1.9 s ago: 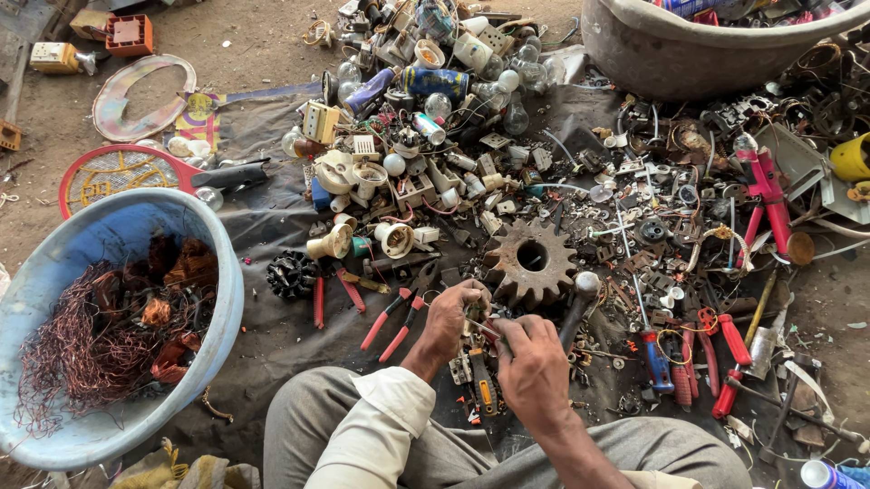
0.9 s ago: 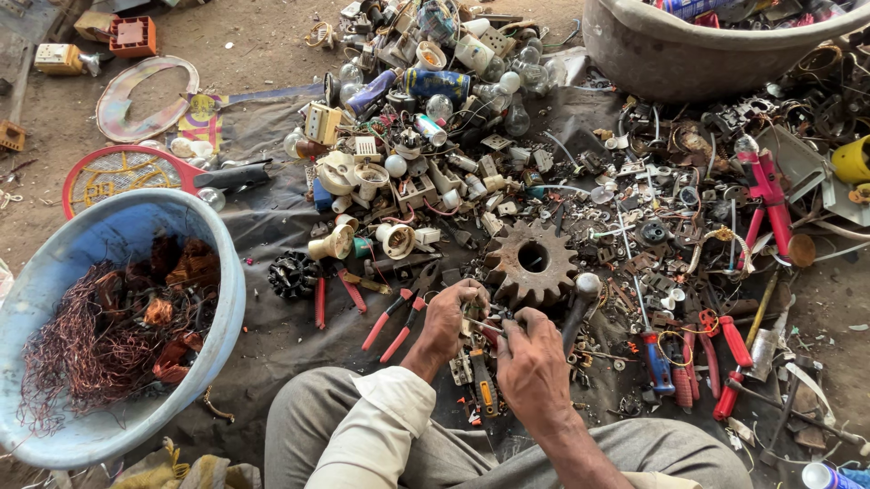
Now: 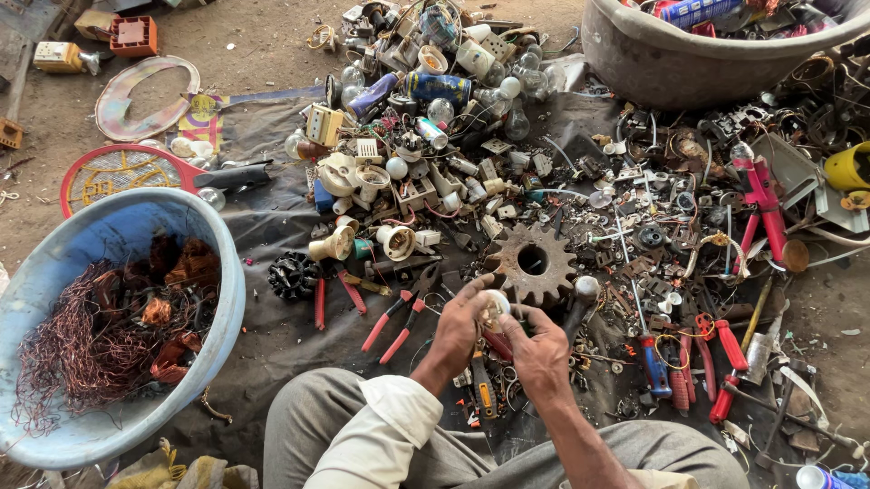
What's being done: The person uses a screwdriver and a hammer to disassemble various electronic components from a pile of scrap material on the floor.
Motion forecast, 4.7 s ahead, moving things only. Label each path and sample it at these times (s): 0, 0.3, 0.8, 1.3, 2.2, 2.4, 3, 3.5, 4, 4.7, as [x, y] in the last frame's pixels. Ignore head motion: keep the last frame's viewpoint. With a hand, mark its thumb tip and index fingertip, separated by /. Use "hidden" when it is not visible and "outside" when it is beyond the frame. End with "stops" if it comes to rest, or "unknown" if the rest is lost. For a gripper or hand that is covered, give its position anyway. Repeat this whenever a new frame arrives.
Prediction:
green-handled screwdriver: hidden hidden hidden [519, 324] [511, 313] [508, 314] [530, 315] [509, 318] [529, 312] [536, 304]
round cream electrical fitting: [492, 310] [502, 303] [507, 304] [502, 302] [495, 323] [493, 323] [490, 320] [486, 323] [497, 326] [477, 320]
left hand: [482, 292]/[494, 279] [504, 310]/[506, 290] [502, 308]/[502, 284] [496, 304]/[508, 293] [493, 311]/[503, 309] [492, 307]/[501, 309] [477, 301]/[490, 302] [476, 302]/[485, 295] [502, 321]/[511, 316] [473, 297]/[479, 295]
right hand: [506, 320]/[503, 311] [512, 313]/[508, 306] [514, 314]/[506, 307] [504, 316]/[505, 303] [505, 312]/[510, 307] [502, 315]/[509, 308] [517, 305]/[521, 300] [500, 319]/[506, 324] [516, 304]/[517, 316] [521, 303]/[514, 305]

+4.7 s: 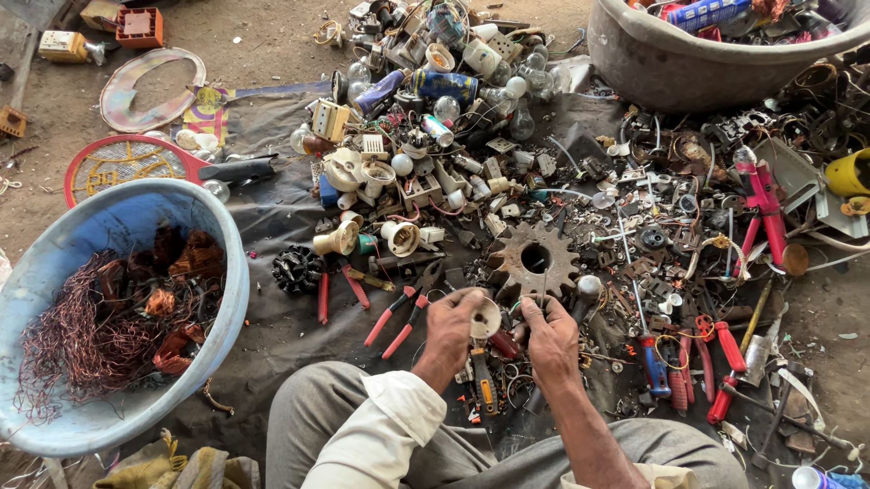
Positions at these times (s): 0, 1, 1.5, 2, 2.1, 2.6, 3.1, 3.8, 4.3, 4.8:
green-handled screwdriver: [542, 302] hidden hidden [545, 295] [536, 294] [505, 318] [476, 340] [476, 342] [477, 344] [479, 331]
round cream electrical fitting: [483, 316] [476, 292] [540, 291] [518, 295] [510, 296] [481, 314] [462, 309] [459, 311] [463, 308] [470, 307]
left hand: [479, 293]/[484, 292] [464, 278]/[463, 271] [420, 271]/[449, 275] [224, 259]/[240, 245] [205, 262]/[225, 254] [448, 277]/[491, 286] [444, 268]/[463, 287] [450, 267]/[462, 291] [458, 272]/[475, 297] [462, 275]/[480, 301]
right hand: [527, 300]/[520, 302] [582, 291]/[587, 280] [543, 295]/[542, 295] [526, 299]/[523, 296] [518, 300]/[515, 296] [485, 321]/[483, 318] [478, 346]/[473, 334] [476, 353]/[480, 332] [478, 354]/[480, 334] [490, 353]/[483, 332]

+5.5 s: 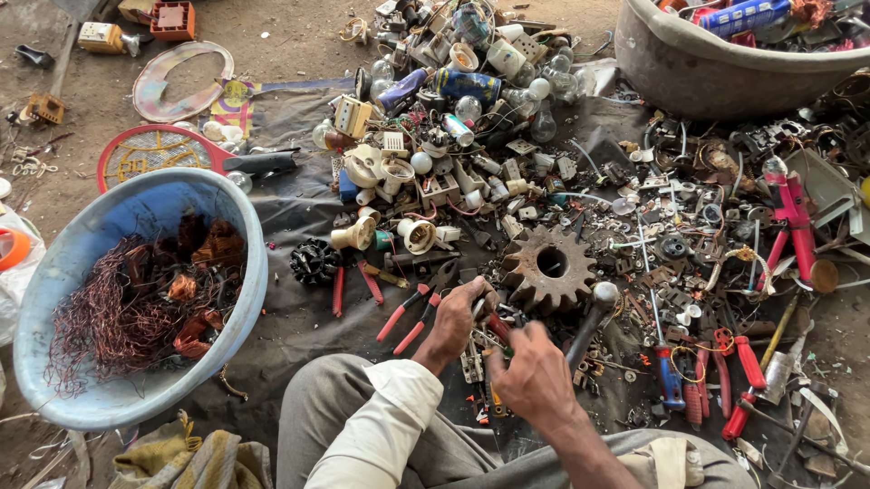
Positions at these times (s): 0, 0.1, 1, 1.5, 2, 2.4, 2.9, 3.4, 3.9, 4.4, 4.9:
green-handled screwdriver: [495, 340] [493, 339] [491, 333] [492, 337] [493, 340] [493, 340] [498, 340] hidden hidden hidden [529, 359]
round cream electrical fitting: [480, 307] [478, 307] [477, 305] [485, 311] [486, 312] [486, 313] [481, 319] [481, 315] [482, 307] [536, 288] [515, 295]
left hand: [473, 275]/[488, 301] [473, 275]/[488, 301] [471, 275]/[486, 302] [485, 284]/[494, 313] [483, 284]/[495, 311] [483, 284]/[496, 312] [471, 281]/[488, 299] [474, 283]/[491, 302] [463, 272]/[484, 286] [464, 290]/[475, 273] [211, 279]/[202, 285]
right hand: [496, 350]/[507, 343] [496, 350]/[507, 349] [500, 344]/[505, 326] [498, 343]/[504, 339] [496, 342]/[503, 336] [494, 345]/[502, 334] [498, 340]/[506, 336] [483, 336]/[484, 329] [506, 324]/[508, 324] [539, 300]/[535, 297] [526, 304]/[530, 290]

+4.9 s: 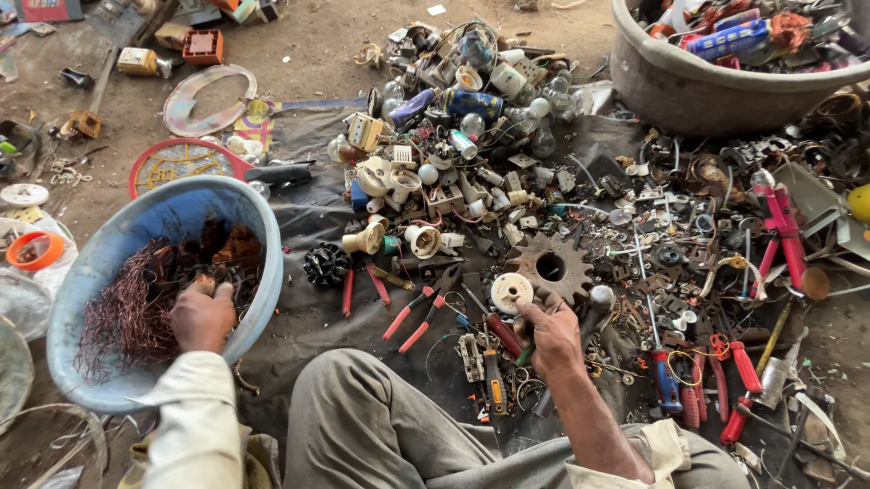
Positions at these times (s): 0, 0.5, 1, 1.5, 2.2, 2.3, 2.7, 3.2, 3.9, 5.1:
green-handled screwdriver: [525, 353] [505, 331] [487, 311] [488, 307] [509, 334] [512, 338] [525, 355] [527, 355] [523, 354] hidden
round cream electrical fitting: [511, 292] [483, 308] hidden hidden hidden hidden hidden hidden hidden hidden
small white switch: [453, 240] [453, 240] [453, 240] [462, 229] [493, 295] [490, 296] [525, 296] [515, 306] [496, 304] [480, 318]
cream bulb holder: [423, 242] [423, 242] [423, 242] [423, 242] [423, 242] [423, 242] [423, 242] [454, 238] [512, 302] [497, 299]
yellowed bulb holder: [364, 240] [364, 240] [364, 240] [364, 240] [364, 240] [364, 240] [364, 240] [364, 240] [370, 228] [423, 276]
left hand: [225, 275]/[216, 281] [472, 301]/[475, 301] [347, 234]/[346, 228] [463, 227]/[464, 225] [482, 295]/[486, 289] [480, 298]/[484, 292] [446, 262]/[444, 270] [440, 243]/[437, 236] [369, 220]/[363, 219] [430, 274]/[476, 272]
right hand: [521, 301]/[525, 288] [508, 309]/[507, 294] [500, 327]/[499, 309] [491, 339]/[486, 312] [495, 305]/[496, 297] [494, 308]/[495, 300] [524, 302]/[525, 299] [522, 308]/[523, 299] [523, 305]/[524, 294] [483, 333]/[487, 308]

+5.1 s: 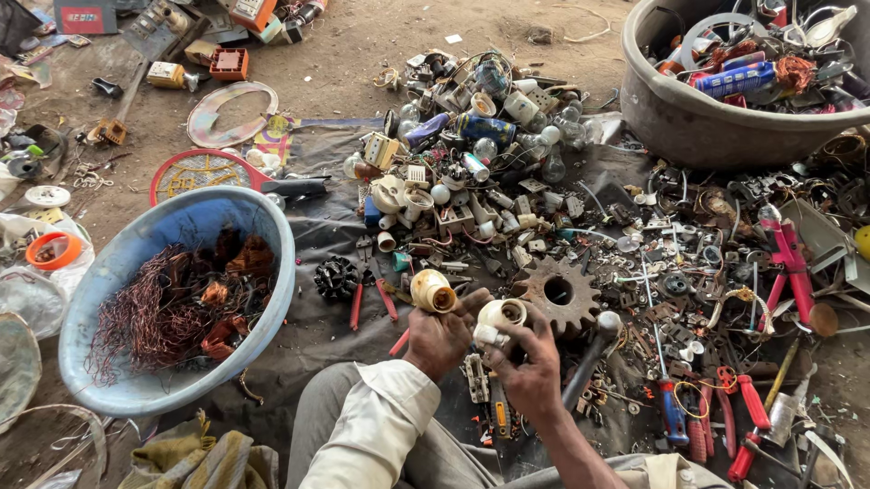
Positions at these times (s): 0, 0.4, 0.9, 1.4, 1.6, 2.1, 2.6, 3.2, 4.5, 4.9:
green-handled screwdriver: hidden hidden hidden [516, 378] [541, 396] hidden hidden hidden [453, 397] [453, 397]
small white switch: [487, 336] [465, 342] [504, 325] [513, 320] [570, 312] hidden hidden hidden hidden hidden
cream bulb holder: [504, 318] [483, 323] [436, 296] [436, 282] [443, 281] [454, 281] [412, 262] [363, 239] stops
yellowed bulb holder: [432, 291] [457, 293] [421, 268] [423, 252] [432, 255] [448, 253] [380, 207] hidden hidden hidden
left hand: [438, 289]/[484, 290] [454, 297]/[483, 297] [412, 275]/[424, 277] [424, 258]/[427, 261] [432, 257]/[440, 257] [450, 260]/[444, 262] [382, 217]/[375, 226] [431, 220]/[423, 219] [467, 282]/[480, 283] [463, 292]/[477, 289]
right hand: [489, 351]/[494, 326] [468, 359]/[468, 327] [509, 327]/[509, 320] [525, 319]/[524, 316] [576, 316]/[576, 314] [494, 367]/[497, 350] [454, 381]/[453, 364] [451, 378]/[449, 359] [520, 306]/[506, 296] [510, 317]/[513, 300]

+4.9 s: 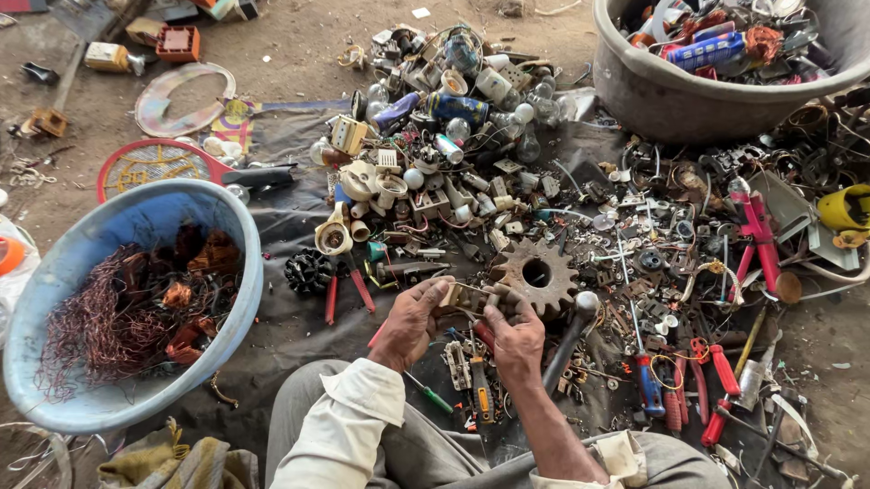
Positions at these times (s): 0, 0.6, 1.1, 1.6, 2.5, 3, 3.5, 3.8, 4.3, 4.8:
rectangular cream socket piece: [465, 297] [467, 299] [474, 298] [500, 287] [510, 277] [513, 277] [513, 281] [516, 283] [509, 275] [510, 279]
hammer: [582, 314] [582, 314] [582, 314] [589, 313] [563, 265] [569, 267] [601, 276] [557, 261] [530, 259] [613, 279]
left hand: [441, 284]/[455, 281] [446, 273]/[456, 288] [446, 275]/[446, 285] [485, 269]/[481, 278] [489, 262]/[483, 280] [487, 262]/[484, 283] [489, 264]/[485, 281] stops
right hand: [489, 307]/[492, 290] [494, 300]/[492, 286] [496, 304]/[501, 287] [558, 342]/[584, 335] [552, 309]/[569, 315] [549, 302]/[568, 297] [561, 303]/[575, 293] [552, 292]/[571, 298] [541, 295]/[558, 300] [564, 287]/[574, 298]

